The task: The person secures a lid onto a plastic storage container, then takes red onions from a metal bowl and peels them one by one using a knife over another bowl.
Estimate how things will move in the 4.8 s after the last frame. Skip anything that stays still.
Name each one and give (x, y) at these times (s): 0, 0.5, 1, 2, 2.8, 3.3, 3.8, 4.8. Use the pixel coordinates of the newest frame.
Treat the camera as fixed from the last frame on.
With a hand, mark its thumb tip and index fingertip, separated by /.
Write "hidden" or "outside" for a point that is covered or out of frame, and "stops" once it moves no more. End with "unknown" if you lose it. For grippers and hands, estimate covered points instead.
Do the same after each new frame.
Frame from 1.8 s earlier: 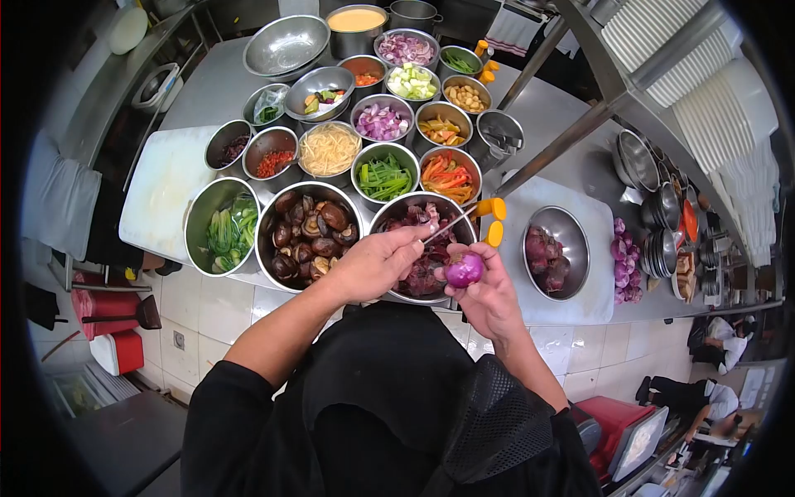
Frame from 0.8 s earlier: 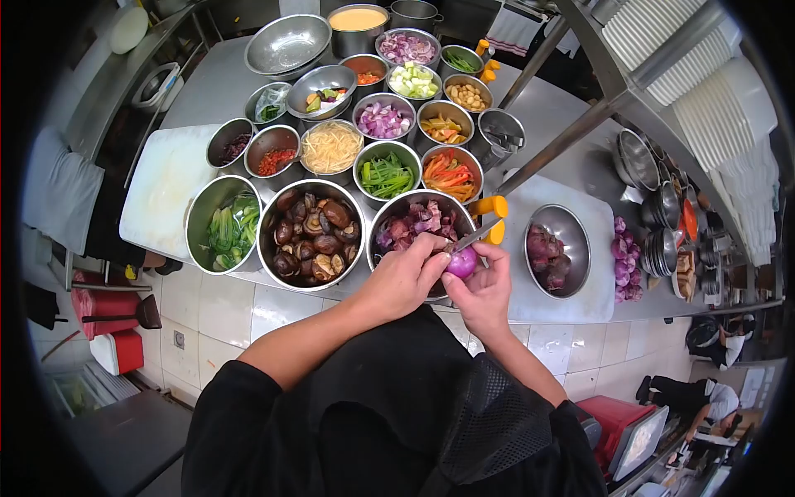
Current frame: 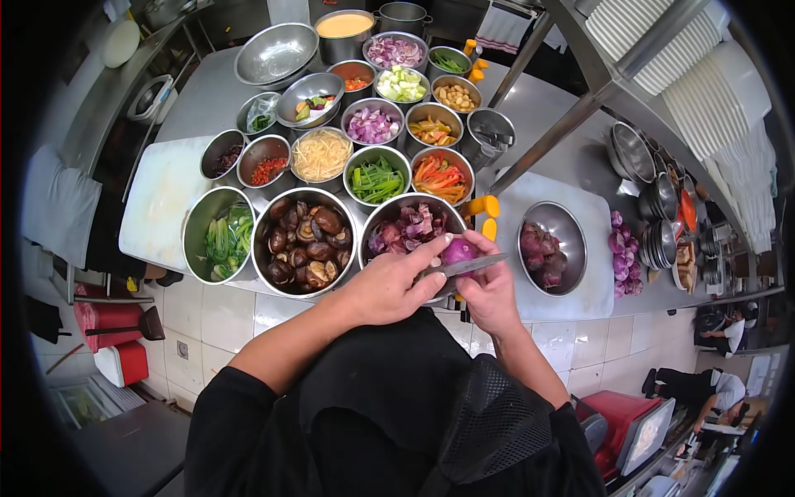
paring knife: (465, 266) (421, 222) (444, 223) (451, 226) (429, 260) (439, 250) (413, 241) (438, 263)
peeled red onion: (461, 255) (617, 255) (631, 304) hidden hidden hidden hidden hidden
red onion with dark skin: hidden hidden hidden (573, 225) (439, 262) (438, 261) (461, 254) (448, 261)
left hand: (437, 276)/(443, 241) (408, 241)/(412, 223) (442, 239)/(437, 222) (415, 242)/(428, 232) (399, 277)/(410, 255) (410, 265)/(415, 252) (406, 238)/(396, 225) (407, 278)/(410, 249)
right hand: (457, 281)/(464, 237) (614, 261)/(620, 249) (625, 300)/(634, 300) (589, 223)/(578, 208) (442, 273)/(451, 249) (428, 285)/(448, 242) (477, 265)/(458, 231) (438, 279)/(453, 232)

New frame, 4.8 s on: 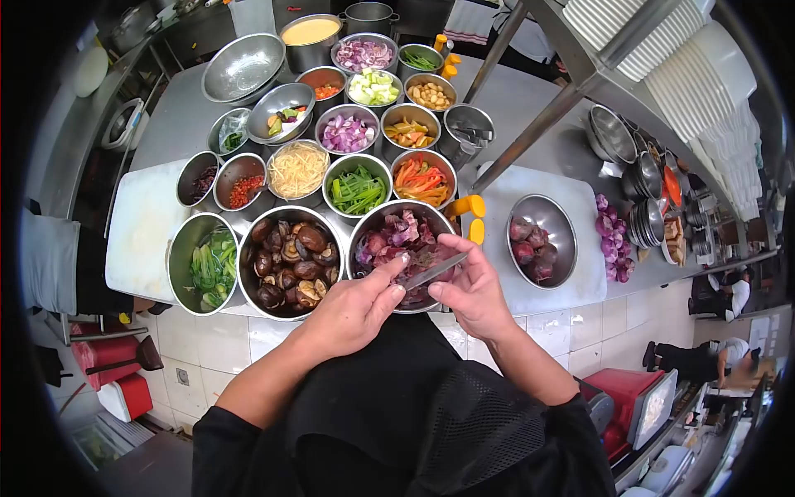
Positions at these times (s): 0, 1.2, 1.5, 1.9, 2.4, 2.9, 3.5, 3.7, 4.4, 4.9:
paring knife: (430, 273) (422, 231) (428, 239) (447, 261) (440, 255) (439, 255) (438, 263) (450, 262) (436, 267) (453, 282)
red onion with dark skin: (440, 270) (456, 265) (450, 262) (449, 266) (445, 266) (445, 268) (451, 269) (451, 269) (452, 274) (446, 275)
left hand: (400, 294)/(399, 261) (410, 243)/(411, 248) (410, 261)/(401, 239) (419, 282)/(427, 248) (419, 273)/(422, 243) (414, 277)/(426, 249) (417, 281)/(424, 247) (420, 288)/(430, 257) (423, 283)/(425, 253) (426, 297)/(429, 259)
right hand: (432, 289)/(441, 239) (464, 289)/(454, 237) (459, 268)/(450, 234) (446, 270)/(440, 241) (447, 269)/(443, 244) (449, 269)/(442, 244) (452, 271)/(446, 243) (447, 274)/(444, 245) (463, 280)/(453, 247) (455, 282)/(439, 248)

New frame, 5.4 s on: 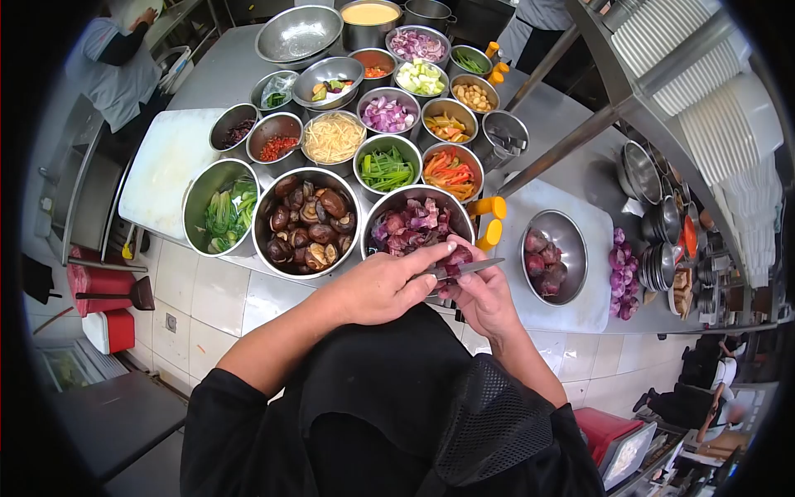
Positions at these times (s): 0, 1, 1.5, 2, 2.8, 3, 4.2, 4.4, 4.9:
paring knife: (465, 268) (436, 238) (446, 253) (458, 250) (451, 236) (449, 235) (463, 274) (454, 245) (440, 225)
left hand: (433, 280)/(450, 246) (410, 251)/(411, 231) (423, 270)/(425, 236) (432, 270)/(448, 244) (424, 254)/(438, 233) (423, 253)/(435, 230) (435, 276)/(450, 253) (426, 261)/(440, 242) (419, 246)/(430, 230)
right hand: (463, 272)/(453, 238) (467, 267)/(460, 230) (463, 260)/(460, 232) (465, 261)/(458, 234) (452, 276)/(458, 239) (450, 282)/(457, 241) (450, 282)/(461, 236) (449, 284)/(460, 235) (456, 280)/(458, 233)

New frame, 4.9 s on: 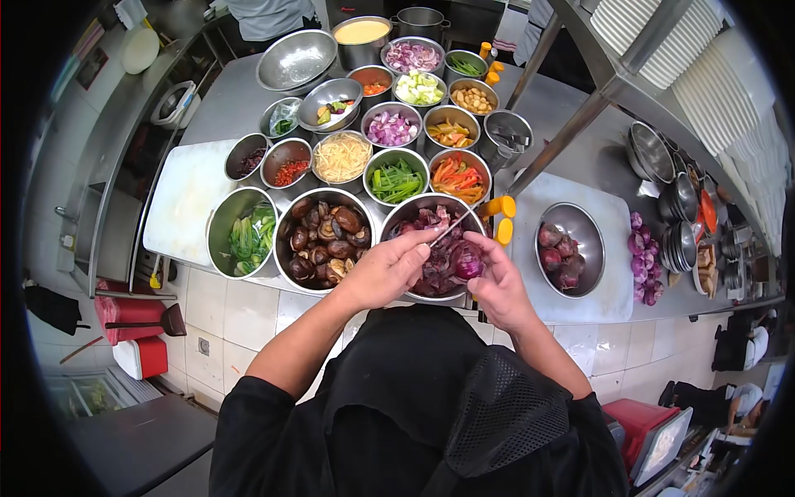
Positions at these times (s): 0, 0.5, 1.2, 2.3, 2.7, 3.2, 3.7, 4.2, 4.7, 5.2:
paring knife: (447, 230) (460, 254) (466, 263) (470, 263) (461, 258) (468, 261) (461, 255) (459, 256) (467, 259) (467, 268)
left hand: (428, 252)/(439, 236) (437, 270)/(451, 241) (440, 280)/(453, 255) (440, 278)/(454, 252) (435, 266)/(448, 242) (439, 275)/(455, 250) (434, 274)/(448, 252) (433, 274)/(447, 253) (438, 274)/(452, 247) (436, 286)/(453, 254)

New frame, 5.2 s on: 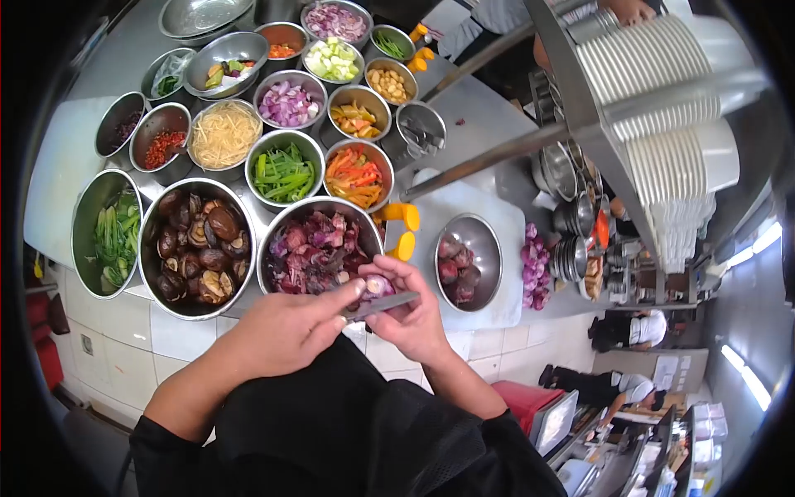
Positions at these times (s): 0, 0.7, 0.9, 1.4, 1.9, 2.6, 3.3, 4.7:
paring knife: (375, 306) (352, 250) (352, 250) (338, 257) hidden hidden (383, 276) (389, 297)
red onion with dark skin: (376, 292) (397, 258) (410, 254) (438, 266) hidden hidden hidden (390, 300)
left hand: (339, 326)/(358, 287) (318, 278)/(300, 241) (324, 280)/(315, 255) (321, 291)/(302, 252) (345, 304)/(322, 281) (381, 297)/(361, 276) (371, 277)/(358, 253) (346, 313)/(372, 282)
right hand: (366, 318)/(377, 257) (401, 272)/(402, 233) (415, 264)/(416, 230) (433, 277)/(439, 234) unknown

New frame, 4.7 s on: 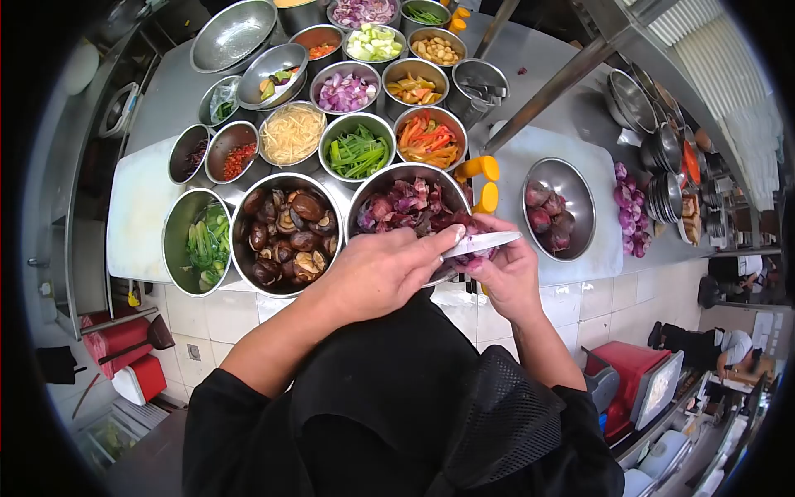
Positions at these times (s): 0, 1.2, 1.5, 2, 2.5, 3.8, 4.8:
paring knife: (470, 245) (449, 219) (452, 236) (453, 241) (431, 205) (449, 238) (441, 233)
red onion with dark skin: (473, 250) (449, 236) (453, 231) (450, 236) (452, 241) (445, 251) (460, 232)
left hand: (428, 266)/(450, 232) (411, 242)/(428, 207) (417, 247)/(433, 213) (420, 254)/(433, 219) (402, 234)/(409, 206) (419, 262)/(434, 229) (408, 258)/(408, 217)
right hand: (466, 264)/(476, 217) (443, 254)/(451, 205) (445, 255)/(452, 207) (442, 259)/(449, 208) (451, 262)/(457, 212) (445, 272)/(446, 222) (467, 240)/(473, 208)

